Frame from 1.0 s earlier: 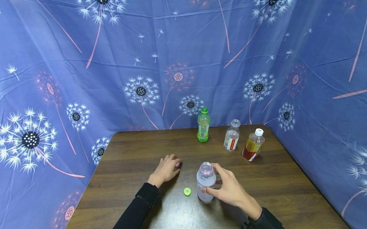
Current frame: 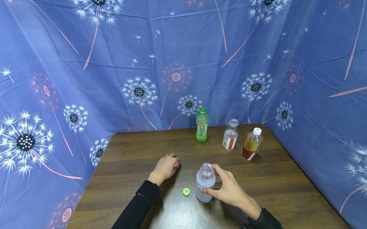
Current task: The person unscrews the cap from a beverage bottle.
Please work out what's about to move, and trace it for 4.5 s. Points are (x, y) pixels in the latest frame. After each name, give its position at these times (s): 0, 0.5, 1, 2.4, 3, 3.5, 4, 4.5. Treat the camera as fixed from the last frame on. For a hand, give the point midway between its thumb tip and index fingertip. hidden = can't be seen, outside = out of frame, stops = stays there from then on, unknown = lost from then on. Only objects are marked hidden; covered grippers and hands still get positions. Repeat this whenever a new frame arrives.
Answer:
pink bottle cap: (177, 163) (180, 162) (189, 158) (208, 168) stops
left hand: (178, 167) (183, 165) (194, 160) (212, 173) (212, 175) (214, 170) stops

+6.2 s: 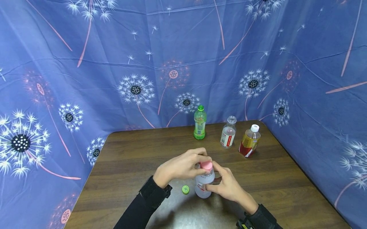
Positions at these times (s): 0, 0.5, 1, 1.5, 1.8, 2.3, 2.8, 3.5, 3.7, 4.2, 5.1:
wide translucent plastic bottle: (204, 181) (204, 182) (204, 182) (204, 182) (204, 182) (208, 176) (227, 165) (257, 157) (262, 157) (271, 156) (272, 156)
pink bottle cap: (206, 165) (206, 165) (206, 165) (206, 165) (206, 165) (210, 160) (233, 149) (267, 141) (273, 140) (281, 140) (282, 140)
left hand: (212, 172) (211, 172) (210, 170) (210, 171) (210, 171) (202, 166) (185, 167) (159, 172) (155, 173) (149, 175) (147, 179)
right hand: (205, 176) (204, 177) (205, 178) (205, 178) (205, 178) (208, 173) (231, 161) (264, 152) (270, 151) (280, 150) (287, 146)

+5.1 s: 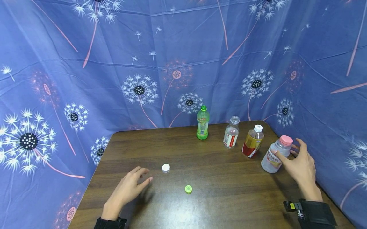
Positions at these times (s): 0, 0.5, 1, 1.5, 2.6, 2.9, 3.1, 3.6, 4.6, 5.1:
green plastic bottle: (202, 123) (202, 123) (202, 123) (202, 123) (202, 122) (201, 122) (201, 123) (201, 128) (210, 154) (211, 170)
left hand: (151, 178) (154, 178) (159, 177) (158, 179) (157, 181) (157, 181) (157, 181) (158, 180) (167, 180) (176, 181)
right hand: (291, 146) (278, 133) (227, 126) (207, 117) (202, 113) (202, 113) (202, 114) (200, 119) (208, 149) (208, 165)

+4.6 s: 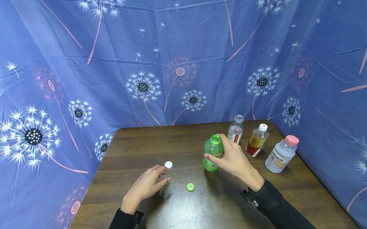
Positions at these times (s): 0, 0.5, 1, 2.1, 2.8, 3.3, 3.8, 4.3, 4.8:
green plastic bottle: (213, 153) (214, 169) (212, 172) stops
lime green bottle cap: (190, 187) (190, 187) (190, 187) (194, 185) (194, 163) (204, 152) (216, 154) stops
left hand: (169, 178) (178, 180) (192, 185) (197, 189) (200, 165) (210, 154) (221, 155) (221, 159) (215, 163)
right hand: (211, 148) (212, 164) (209, 168) stops

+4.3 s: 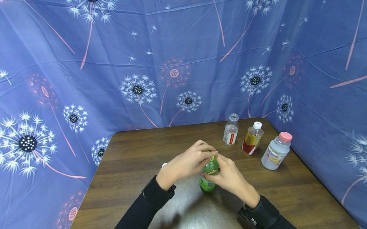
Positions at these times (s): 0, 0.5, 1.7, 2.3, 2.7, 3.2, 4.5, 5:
left hand: (216, 158) (210, 163) (215, 159) (220, 158) (216, 156) stops

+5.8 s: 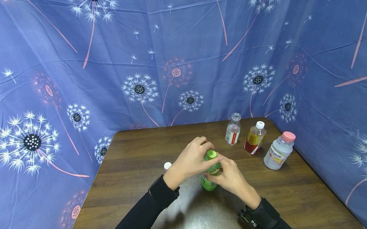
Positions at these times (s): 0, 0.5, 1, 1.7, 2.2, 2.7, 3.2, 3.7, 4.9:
lime green bottle cap: (212, 155) (212, 154) (212, 153) (212, 156) (212, 154) (211, 155) (211, 156) (212, 157) (213, 146)
left hand: (218, 158) (215, 157) (216, 158) (217, 158) (216, 157) (217, 158) (217, 159) (216, 160) (180, 158)
right hand: (208, 168) (208, 169) (208, 166) (208, 167) (208, 169) (207, 167) (208, 168) (208, 167) (207, 157)

